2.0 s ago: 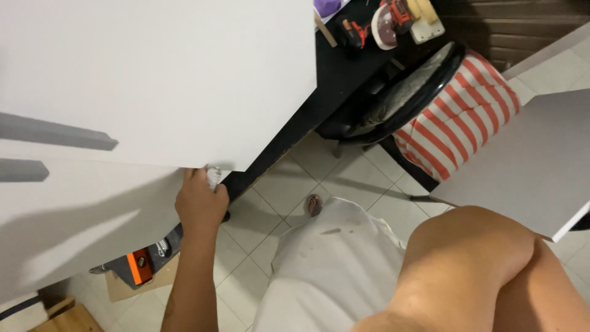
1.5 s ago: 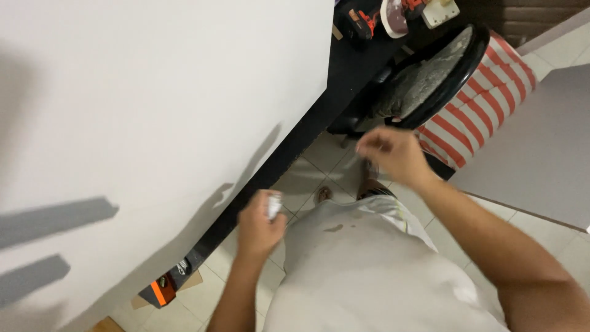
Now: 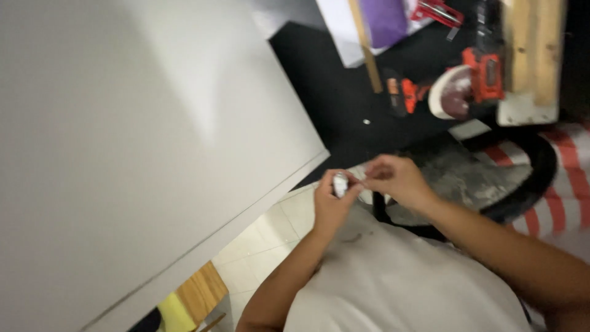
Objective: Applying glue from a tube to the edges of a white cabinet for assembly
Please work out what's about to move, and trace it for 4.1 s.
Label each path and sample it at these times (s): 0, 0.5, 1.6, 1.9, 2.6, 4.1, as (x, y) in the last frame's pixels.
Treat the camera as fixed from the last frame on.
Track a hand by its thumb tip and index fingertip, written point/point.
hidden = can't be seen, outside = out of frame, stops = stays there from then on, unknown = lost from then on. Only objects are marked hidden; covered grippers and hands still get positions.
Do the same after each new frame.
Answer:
white glue tube: (340, 185) (336, 194) (327, 214) (329, 216) (321, 233) (332, 236)
small white screw cap: (361, 183) (368, 195) (355, 214) stops
left hand: (362, 186)/(351, 177) (363, 197)/(348, 188) (354, 208)/(337, 201) (358, 210)/(341, 202) (327, 232)/(327, 222) (324, 246)/(327, 237)
right hand: (363, 185)/(366, 172) (372, 191)/(380, 178) (356, 218)/(356, 209) (355, 219)/(356, 209) (361, 228)/(361, 215) (358, 223)/(357, 212)

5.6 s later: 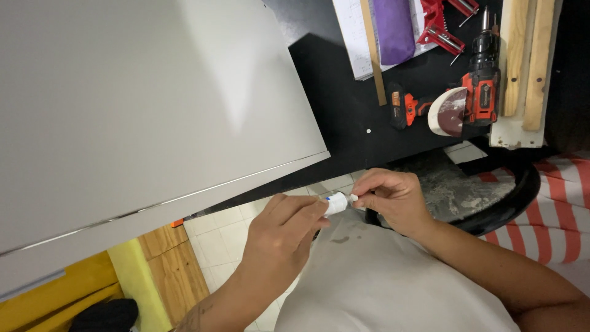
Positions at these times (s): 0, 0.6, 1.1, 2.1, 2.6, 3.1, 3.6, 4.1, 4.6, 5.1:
white glue tube: (330, 205) (332, 205) (314, 201) (263, 218) (259, 221) (265, 213) (256, 226) (272, 204) (270, 203) (274, 199)
small white screw cap: (354, 197) (354, 197) (354, 194) (82, 174) (68, 169) (63, 162) (82, 164) (70, 176) (66, 180) hidden
left hand: (321, 214)/(325, 206) (321, 214)/(327, 206) (310, 215)/(308, 204) (255, 223)/(251, 234) (249, 242)/(246, 222) (258, 224)/(250, 221) (247, 246)/(242, 233) (262, 208)/(251, 215) (261, 202)/(247, 221) (265, 199)/(257, 215)
right hand: (353, 204)/(355, 192) (354, 205)/(355, 193) (353, 199)/(355, 192) (96, 183)/(75, 174) (78, 169)/(57, 169) (83, 168)/(48, 161) (113, 171)/(80, 170) (106, 185)/(73, 182) (100, 186)/(68, 187) (94, 195)/(61, 198)

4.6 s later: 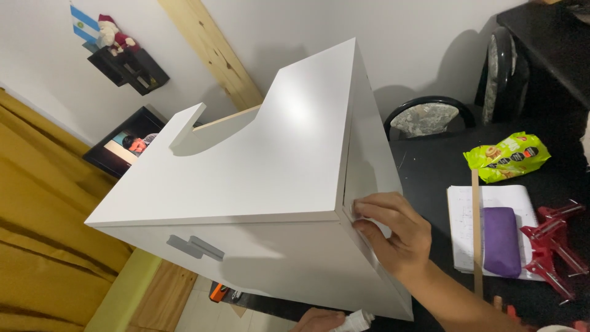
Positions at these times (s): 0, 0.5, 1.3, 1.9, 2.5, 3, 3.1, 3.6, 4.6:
white glue tube: (355, 323) (354, 323) (356, 324) (353, 322) (353, 323) (356, 323) (355, 323) (351, 324) outside
left hand: (346, 316)/(327, 326) (346, 319)/(332, 328) (345, 322)/(342, 325) (342, 326)/(350, 318) (346, 323)/(334, 331) (354, 330)/(350, 317) (350, 331)/(347, 314) outside/(345, 322) outside
right hand: (357, 219)/(359, 210) (358, 221)/(355, 213) (359, 223)/(355, 214) (356, 223)/(353, 215) (359, 226)/(360, 209) (358, 235)/(355, 216) (359, 235)/(354, 217) (438, 238)/(419, 206) outside/(451, 309)

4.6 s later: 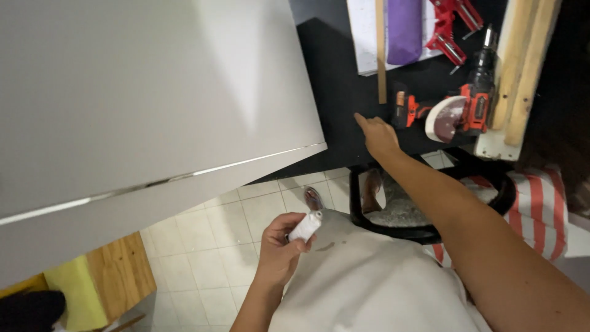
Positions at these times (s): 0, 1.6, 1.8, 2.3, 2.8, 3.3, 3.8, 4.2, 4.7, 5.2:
white glue tube: (305, 228) (239, 278) (228, 291) outside outside outside outside outside outside outside
left hand: (309, 242)/(305, 218) (248, 290)/(244, 267) (239, 294)/(235, 289) outside outside outside outside outside outside outside

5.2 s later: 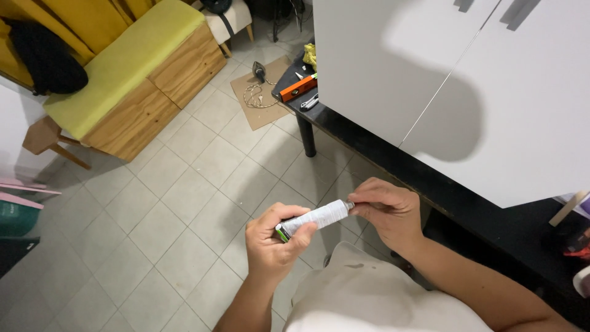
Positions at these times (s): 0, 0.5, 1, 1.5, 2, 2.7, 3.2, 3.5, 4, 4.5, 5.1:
white glue tube: (314, 219) (310, 216) (312, 214) (310, 216) (313, 221) (313, 229) (305, 223) (318, 195) (506, 190) (516, 186) (487, 138)
small white screw cap: (351, 205) (351, 202) (349, 204) (349, 202) (351, 207) (353, 212) (367, 209) (417, 198) (535, 199) (546, 194) outside
left hand: (313, 224)/(308, 217) (304, 224)/(297, 212) (305, 223)/(300, 212) (305, 224)/(300, 214) (309, 230)/(303, 218) (308, 238)/(303, 227) (299, 233)/(293, 227) (303, 203)/(303, 192) (503, 190)/(480, 180) (508, 187)/(495, 176) (490, 141)/(463, 127)
right hand: (351, 212)/(351, 198) (349, 211)/(350, 199) (348, 212)/(347, 199) (348, 213)/(348, 199) (349, 217)/(349, 202) (352, 221)/(353, 208) (366, 214)/(365, 208) (416, 199)/(413, 199) (529, 201)/(534, 195) (546, 200)/(547, 189) outside

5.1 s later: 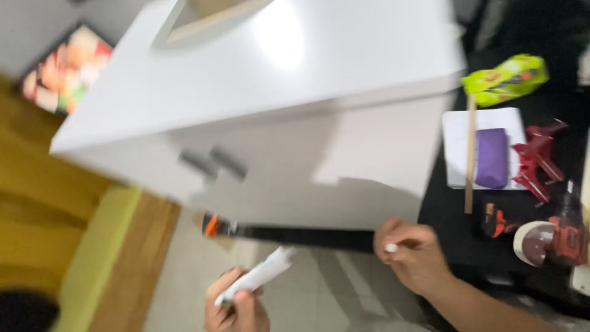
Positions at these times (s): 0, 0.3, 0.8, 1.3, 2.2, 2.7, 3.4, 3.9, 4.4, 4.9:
white glue tube: (255, 277) (237, 184) (231, 25) (142, 88) (153, 93) (167, 87) (166, 88) (164, 89) (163, 92) (187, 71)
small white screw cap: (391, 247) (463, 145) (425, 17) outside outside hidden hidden hidden hidden hidden
left hand: (242, 292)/(240, 274) (222, 193)/(222, 172) (218, 7)/(228, 12) (121, 63)/(131, 70) (133, 76)/(142, 79) (144, 65)/(151, 74) (141, 66)/(153, 75) (144, 70)/(148, 75) (141, 68)/(151, 78) (170, 53)/(178, 62)
right hand: (387, 252)/(387, 243) (459, 147)/(463, 146) (423, 22)/(424, 17) outside outside outside outside outside outside (406, 0)/outside

